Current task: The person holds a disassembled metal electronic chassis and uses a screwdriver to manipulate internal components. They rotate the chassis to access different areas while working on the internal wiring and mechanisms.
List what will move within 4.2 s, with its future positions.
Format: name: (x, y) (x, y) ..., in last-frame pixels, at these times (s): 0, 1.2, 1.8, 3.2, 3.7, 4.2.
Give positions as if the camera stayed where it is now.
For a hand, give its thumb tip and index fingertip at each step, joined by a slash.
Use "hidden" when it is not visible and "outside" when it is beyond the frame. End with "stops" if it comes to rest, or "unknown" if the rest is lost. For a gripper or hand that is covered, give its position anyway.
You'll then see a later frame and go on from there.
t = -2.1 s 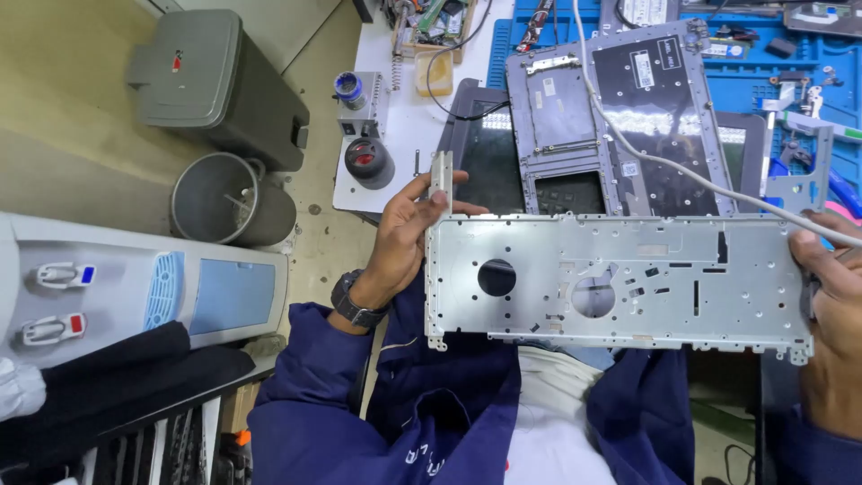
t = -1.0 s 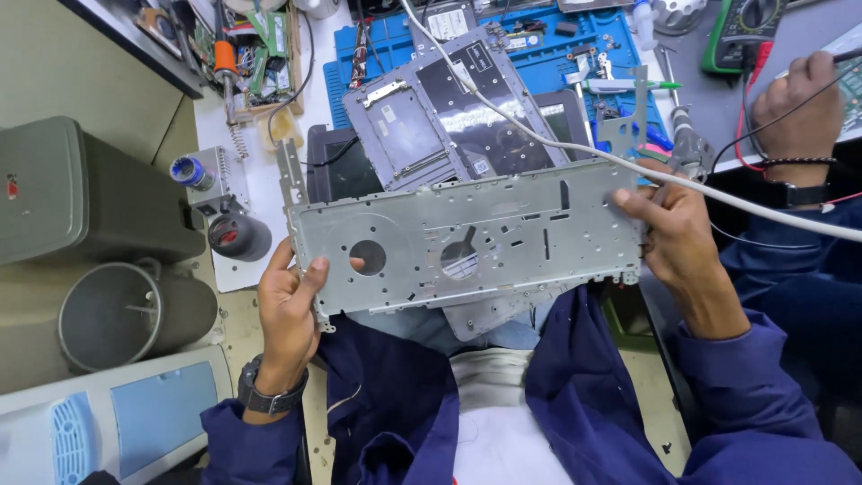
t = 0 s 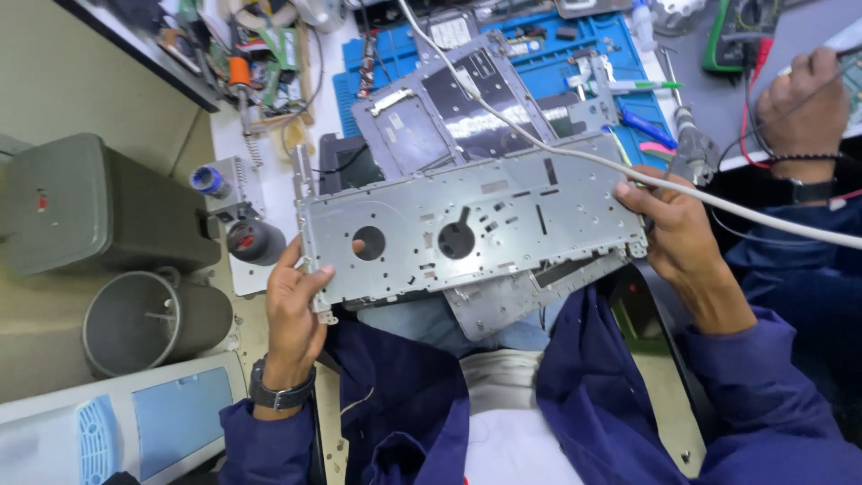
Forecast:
silver metal plate with round holes and copper foil: (471, 226) (495, 210) (501, 227) (489, 272) (536, 238) (523, 190)
left hand: (333, 267)/(325, 220) (306, 257)/(333, 233) (335, 272)/(342, 244) (349, 285)/(331, 261) (369, 247)/(352, 222) (399, 226)/(379, 202)
right hand: (615, 190)/(619, 183) (651, 186)/(659, 151) (647, 172)/(646, 154) unknown

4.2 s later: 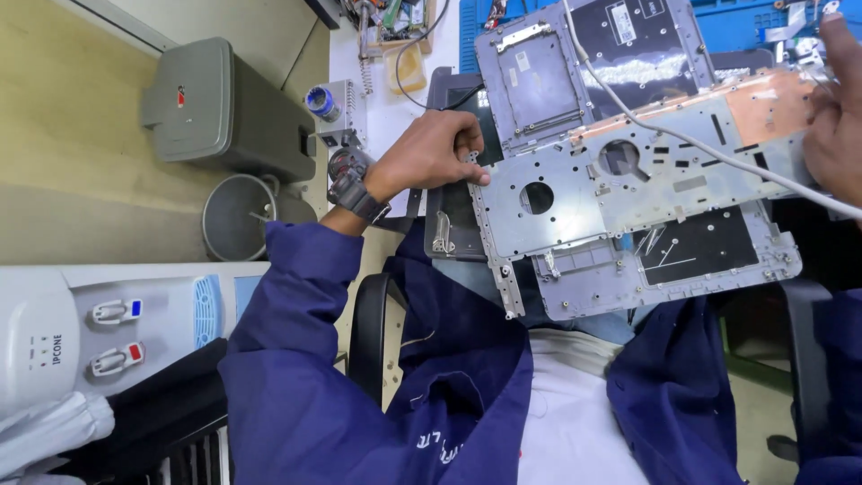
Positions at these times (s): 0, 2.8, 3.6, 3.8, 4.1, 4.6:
silver metal plate with round holes and copper foil: (649, 168) (639, 172) (592, 157) (590, 155) (607, 159) (605, 150)
left hand: (492, 184)/(475, 153) (514, 248)/(513, 245) (470, 241)/(476, 240) (454, 230)/(467, 227) (444, 222)/(468, 221) (548, 213)/(569, 201)
right hand: (831, 94)/(828, 24) (816, 95)/(790, 62) (810, 88)/(798, 42) (805, 106)/(791, 60) (802, 124)/(788, 84) (746, 251)/(742, 219)

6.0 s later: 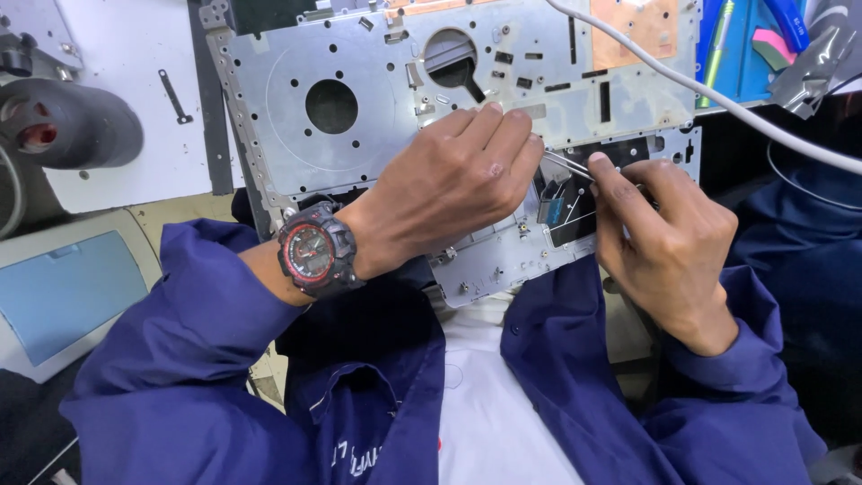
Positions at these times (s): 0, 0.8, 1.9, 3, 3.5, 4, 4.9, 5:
silver metal plate with round holes and copper foil: (465, 89) (466, 90) (479, 75) (474, 73) (462, 74) (457, 82) stops
metal tweezers: (574, 167) (587, 167) (724, 140) (709, 147) (702, 132) (709, 158) (699, 149) (699, 149)
left hand: (510, 133)/(503, 169) (496, 124)/(494, 171) (529, 180)/(520, 107) (506, 160)/outside (500, 165)/outside (495, 167)/outside (488, 168)/outside (489, 168)/(503, 2)
right hand: (608, 174)/(596, 154) (614, 177)/(603, 163) (748, 156)/(743, 136) (714, 147)/(715, 145) (720, 141)/(708, 133) (713, 159)/(707, 164) (703, 148)/(702, 146) (700, 147)/(700, 144)

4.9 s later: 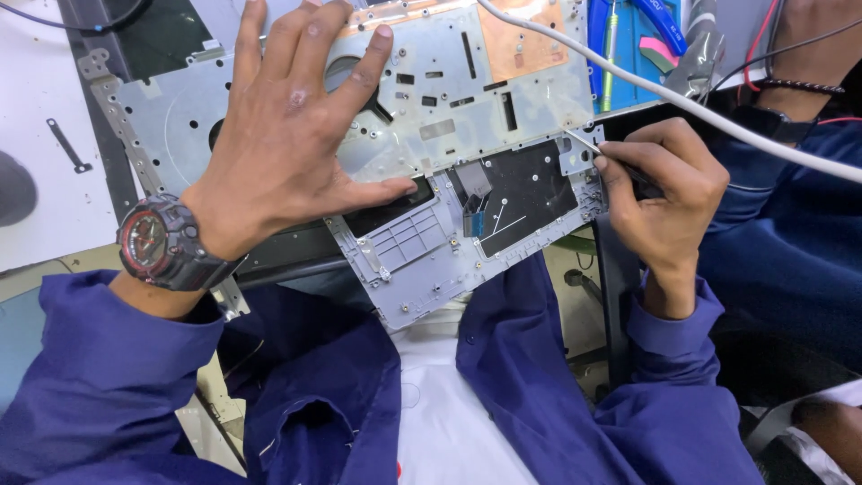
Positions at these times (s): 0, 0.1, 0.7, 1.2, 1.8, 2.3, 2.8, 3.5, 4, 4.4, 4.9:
metal tweezers: (601, 152) (600, 152) (611, 165) (598, 147) (591, 132) (626, 168) (622, 160) (592, 149) (602, 124) (618, 125) (605, 118)
right hand: (604, 151)/(602, 149) (601, 150)/(600, 148) (622, 170)/(614, 171) (603, 149)/(601, 153) (621, 144)/(607, 144) (638, 172)/(635, 171) (634, 157)/(625, 159) (599, 153)/(593, 151) (634, 132)/(615, 129) (631, 134)/(617, 124) (647, 103)/(614, 105)

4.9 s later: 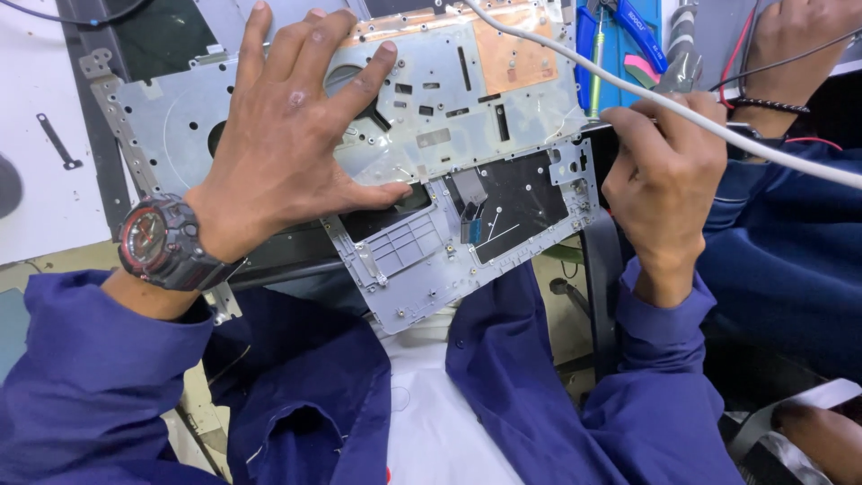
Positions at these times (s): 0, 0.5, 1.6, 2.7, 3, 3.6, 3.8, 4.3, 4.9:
metal tweezers: (598, 127) (601, 127) (612, 125) (635, 114) (669, 119) (627, 141) (617, 149) (633, 130) (641, 125)
right hand: (637, 113)/(606, 114) (601, 127)/(586, 110) (604, 126)/(601, 116) (602, 107)/(585, 111) (688, 92)/(726, 101) (575, 122)/(574, 123) (567, 120)/(569, 125) (588, 106)/(578, 119) (595, 98)/(589, 109)

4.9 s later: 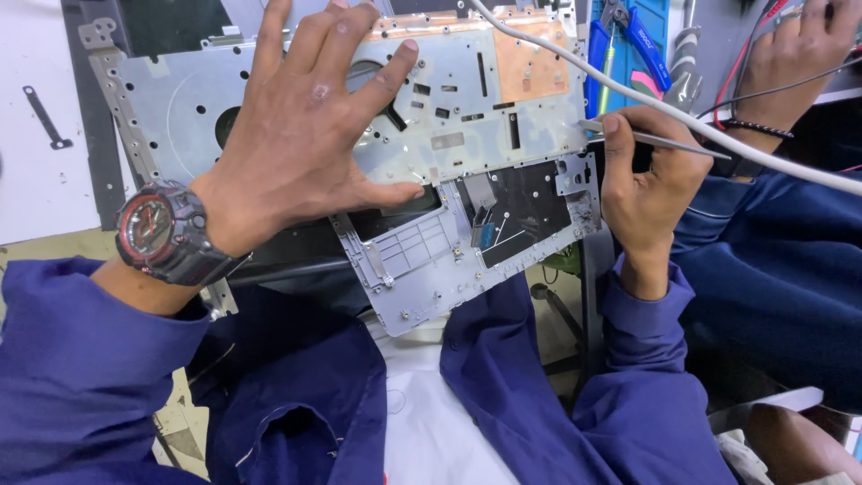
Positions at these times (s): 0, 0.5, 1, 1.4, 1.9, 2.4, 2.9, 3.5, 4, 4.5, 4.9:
metal tweezers: (655, 140) (632, 161) (641, 159) (633, 160) (636, 166) (636, 169) (641, 161) (634, 158) (636, 161) stops
right hand: (613, 110)/(604, 121) (582, 142)/(583, 143) (588, 139)/(588, 144) (586, 143)/(584, 142) (584, 152)/(581, 151) (584, 159)/(580, 154) (589, 147)/(585, 145) (587, 145)/(583, 138) (588, 149)/(582, 144) (587, 150)/(582, 150) (586, 154)/(583, 153)

